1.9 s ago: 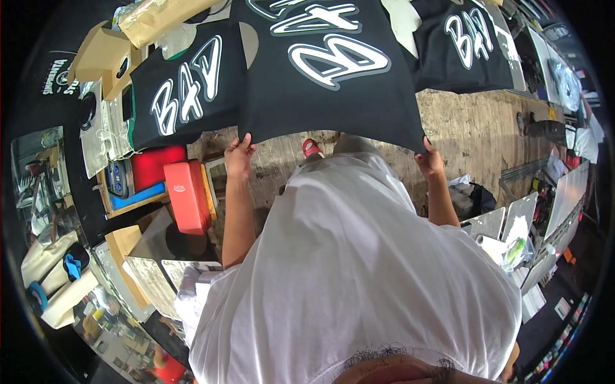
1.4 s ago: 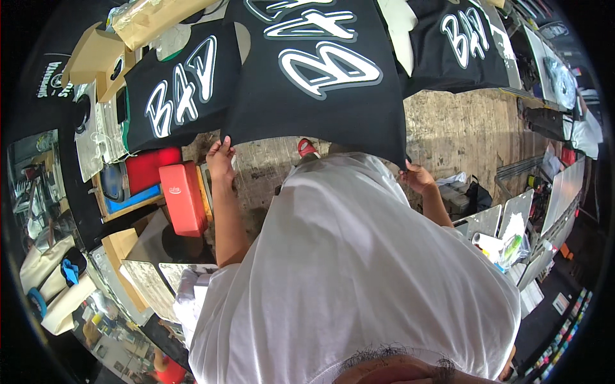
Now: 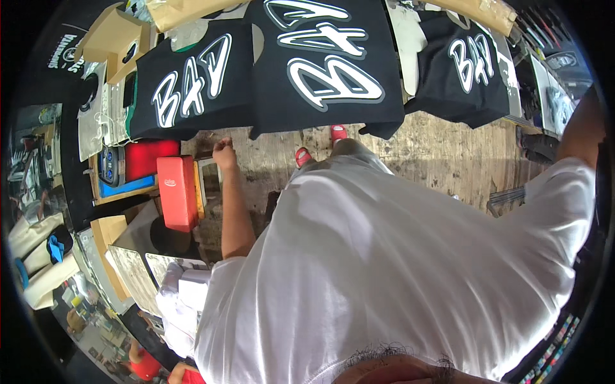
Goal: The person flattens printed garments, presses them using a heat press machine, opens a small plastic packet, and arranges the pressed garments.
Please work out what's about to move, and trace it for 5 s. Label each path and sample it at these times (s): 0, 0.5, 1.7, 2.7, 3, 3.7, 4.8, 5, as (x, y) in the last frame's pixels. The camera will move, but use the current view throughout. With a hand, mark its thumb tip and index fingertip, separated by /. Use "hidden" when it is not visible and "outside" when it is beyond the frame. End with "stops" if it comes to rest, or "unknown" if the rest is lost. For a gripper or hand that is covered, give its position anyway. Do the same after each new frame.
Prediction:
red heat press upper platen with handle: hidden hidden (327, 29) (320, 42) (320, 49) (323, 43) (329, 34) (329, 35)
left hand: (233, 130)/(233, 131) (240, 112)/(246, 110) (355, 87)/(347, 61) (355, 81)/(345, 65) (355, 81)/(345, 68) (359, 80)/(352, 71) (353, 80)/(346, 65) (352, 81)/(345, 66)

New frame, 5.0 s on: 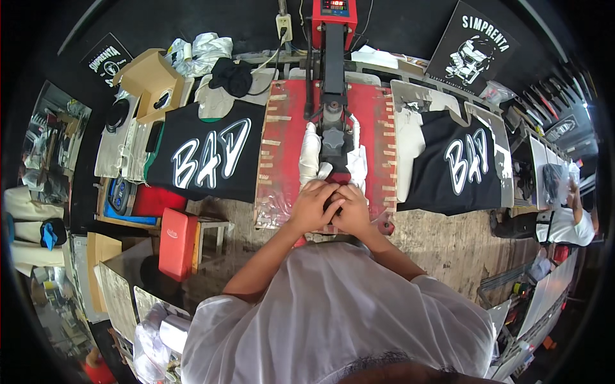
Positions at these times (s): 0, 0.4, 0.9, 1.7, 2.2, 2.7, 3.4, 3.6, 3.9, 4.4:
red heat press upper platen with handle: (329, 152) (331, 152) (331, 153) (332, 155) (334, 154) (329, 164) (335, 171) (332, 179) (325, 186) (324, 193)
left hand: (341, 199)/(337, 184) (342, 199)/(338, 184) (341, 199)/(337, 183) (341, 199)/(337, 183) (336, 172)/(316, 145) (335, 129)/(313, 131) (340, 126)/(319, 121) (337, 125)/(318, 118) (324, 144)/(306, 127) (276, 254)/(276, 246)
right hand: (334, 203)/(335, 199) (335, 204)/(336, 199) (334, 205)/(336, 199) (333, 204)/(336, 200) (330, 204)/(333, 193) (313, 224)/(324, 204) (315, 226)/(333, 206) (316, 228)/(336, 206) (319, 232)/(330, 212) (369, 254)/(375, 246)

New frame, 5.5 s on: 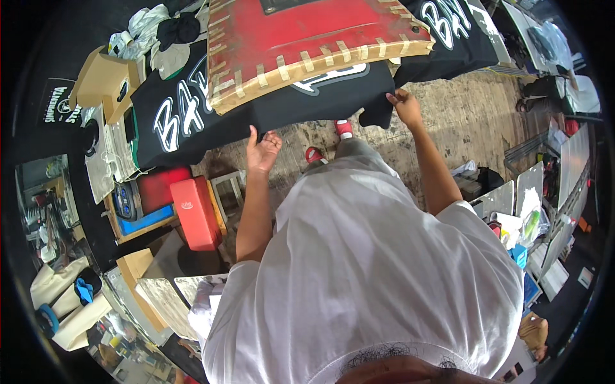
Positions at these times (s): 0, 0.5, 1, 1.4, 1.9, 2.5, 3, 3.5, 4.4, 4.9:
black shirt panel with white BAD print: (312, 99) (316, 84) (317, 65) (314, 67) (310, 64) (316, 101) (293, 104) (266, 139) (117, 166) (87, 136)
left hand: (249, 126)/(265, 125) (245, 124)/(245, 116) (239, 125)/(243, 115) (248, 124)/(259, 120) (241, 139)/(253, 129) (252, 157)/(253, 150) (262, 185)/(255, 184) (227, 181)/(226, 177) (124, 180)/(125, 176) (93, 152)/(96, 149)
right hand: (387, 93)/(391, 92) (398, 84)/(402, 88) (413, 89)/(409, 81) (410, 108)/(402, 97) (418, 117)/(415, 110) (329, 44)/(333, 42) (301, 31)/(306, 31) (327, 93)/(323, 81) (234, 101)/(233, 102) (224, 49)/(222, 51)

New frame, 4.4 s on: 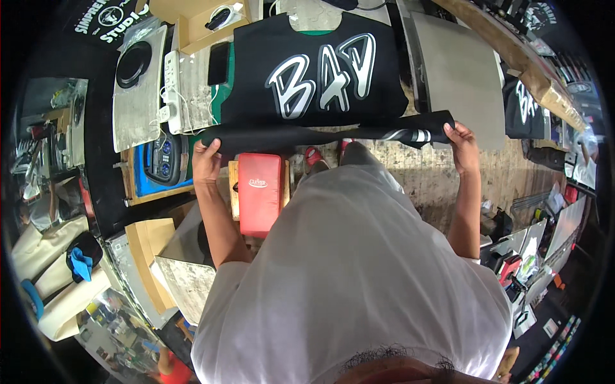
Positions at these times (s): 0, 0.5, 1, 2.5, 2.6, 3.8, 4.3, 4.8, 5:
black shirt panel with white BAD print: (332, 134) (320, 83) (313, 67) (310, 75) (309, 76) (317, 76) (320, 74) (328, 74) (328, 74)
left hand: (218, 139)/(218, 133) (182, 79)/(186, 77) (245, 36)/(239, 36) (222, 131)/(223, 134) (225, 133)/(225, 135) (231, 92)/(228, 92) (276, 40)/(263, 26) (315, 72)/(297, 51) (386, 123)/(387, 97)
right hand: (446, 124)/(441, 122) (457, 74)/(452, 73) (393, 37)/(396, 38) (360, 20)/(358, 17) (360, 19)/(358, 17) (406, 111)/(407, 114) (410, 110)/(409, 116) (397, 202)/(393, 205) (412, 194)/(410, 198)

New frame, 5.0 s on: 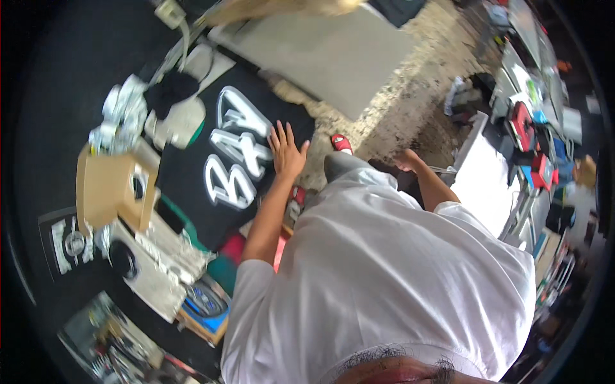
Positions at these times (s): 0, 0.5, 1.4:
left hand: (308, 140)/(287, 121) (429, 105)/(426, 108) outside
right hand: (391, 154)/(393, 158) (417, 100)/(417, 101) (464, 94)/(463, 96)

